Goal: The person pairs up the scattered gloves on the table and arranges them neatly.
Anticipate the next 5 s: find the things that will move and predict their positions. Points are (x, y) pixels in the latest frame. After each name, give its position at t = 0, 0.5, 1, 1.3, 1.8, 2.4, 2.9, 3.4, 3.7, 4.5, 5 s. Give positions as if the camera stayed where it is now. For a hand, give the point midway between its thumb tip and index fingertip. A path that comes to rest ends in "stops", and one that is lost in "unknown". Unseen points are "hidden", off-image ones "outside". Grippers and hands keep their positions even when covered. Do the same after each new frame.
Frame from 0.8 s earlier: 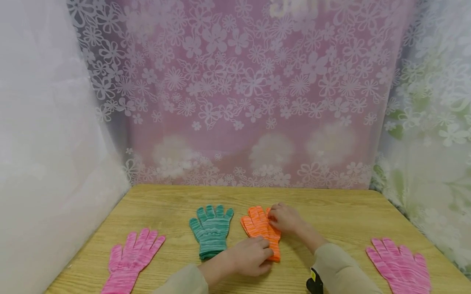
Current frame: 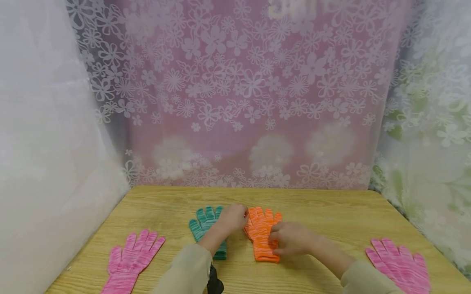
left hand: (251, 218) (248, 219) (249, 218) (249, 217) (249, 221) (251, 224) (254, 235) (254, 231) (250, 216) (260, 210) (260, 210)
right hand: (276, 248) (277, 248) (277, 248) (277, 248) (277, 249) (269, 245) (268, 254) (267, 250) (275, 237) stops

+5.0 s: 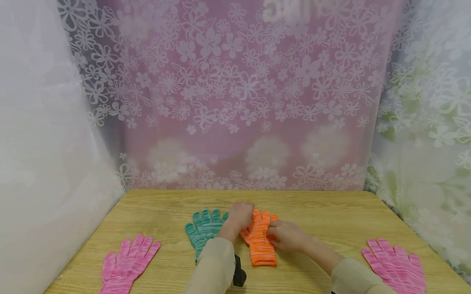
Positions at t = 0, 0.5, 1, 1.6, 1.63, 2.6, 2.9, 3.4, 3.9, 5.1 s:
left hand: (256, 213) (254, 214) (253, 216) (254, 217) (254, 217) (256, 226) (253, 230) (251, 230) (260, 229) (267, 263)
right hand: (274, 239) (273, 239) (273, 239) (274, 239) (274, 239) (274, 239) (274, 240) (274, 240) (275, 226) (261, 210)

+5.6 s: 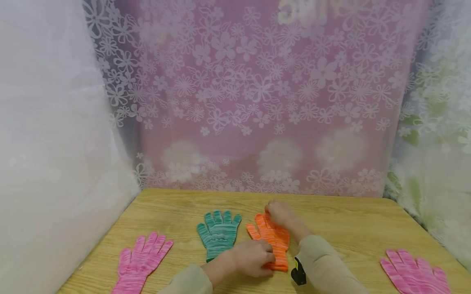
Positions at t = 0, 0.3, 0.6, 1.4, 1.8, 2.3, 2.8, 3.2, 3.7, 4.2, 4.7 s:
left hand: (277, 268) (277, 267) (277, 267) (278, 267) (277, 267) (276, 267) (273, 269) (273, 268) (267, 248) (254, 219) (259, 216)
right hand: (272, 213) (271, 213) (270, 214) (273, 219) (271, 219) (271, 220) (269, 227) (266, 226) (280, 218) (291, 218) (291, 221)

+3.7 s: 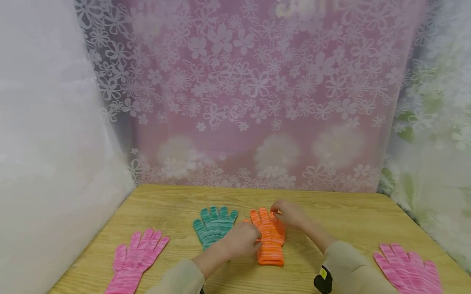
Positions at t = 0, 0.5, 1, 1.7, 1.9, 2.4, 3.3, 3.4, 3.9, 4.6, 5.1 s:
left hand: (264, 244) (251, 216) (256, 213) (256, 214) (256, 213) (256, 214) (256, 212) (257, 213) (259, 217) (259, 218) (266, 217)
right hand: (276, 214) (287, 214) (287, 217) (285, 216) (285, 215) (284, 216) (284, 216) (284, 216) (279, 217) stops

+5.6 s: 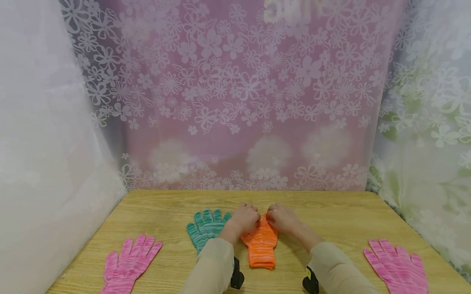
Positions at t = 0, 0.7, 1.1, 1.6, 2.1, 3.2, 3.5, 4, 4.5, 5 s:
left hand: (263, 222) (259, 223) (258, 227) (256, 231) (257, 231) (244, 222) (244, 221) (244, 225) (245, 224) (249, 237)
right hand: (274, 220) (274, 219) (273, 230) (266, 262) (263, 256) (265, 263) (264, 263) (264, 264) (261, 260) (267, 248)

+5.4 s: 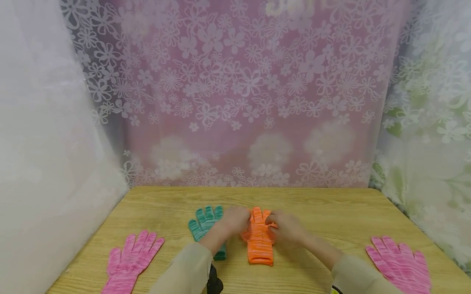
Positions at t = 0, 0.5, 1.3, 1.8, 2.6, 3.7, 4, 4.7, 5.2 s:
left hand: (252, 222) (259, 210) (260, 213) (261, 209) (260, 209) (260, 217) stops
right hand: (272, 227) (275, 211) stops

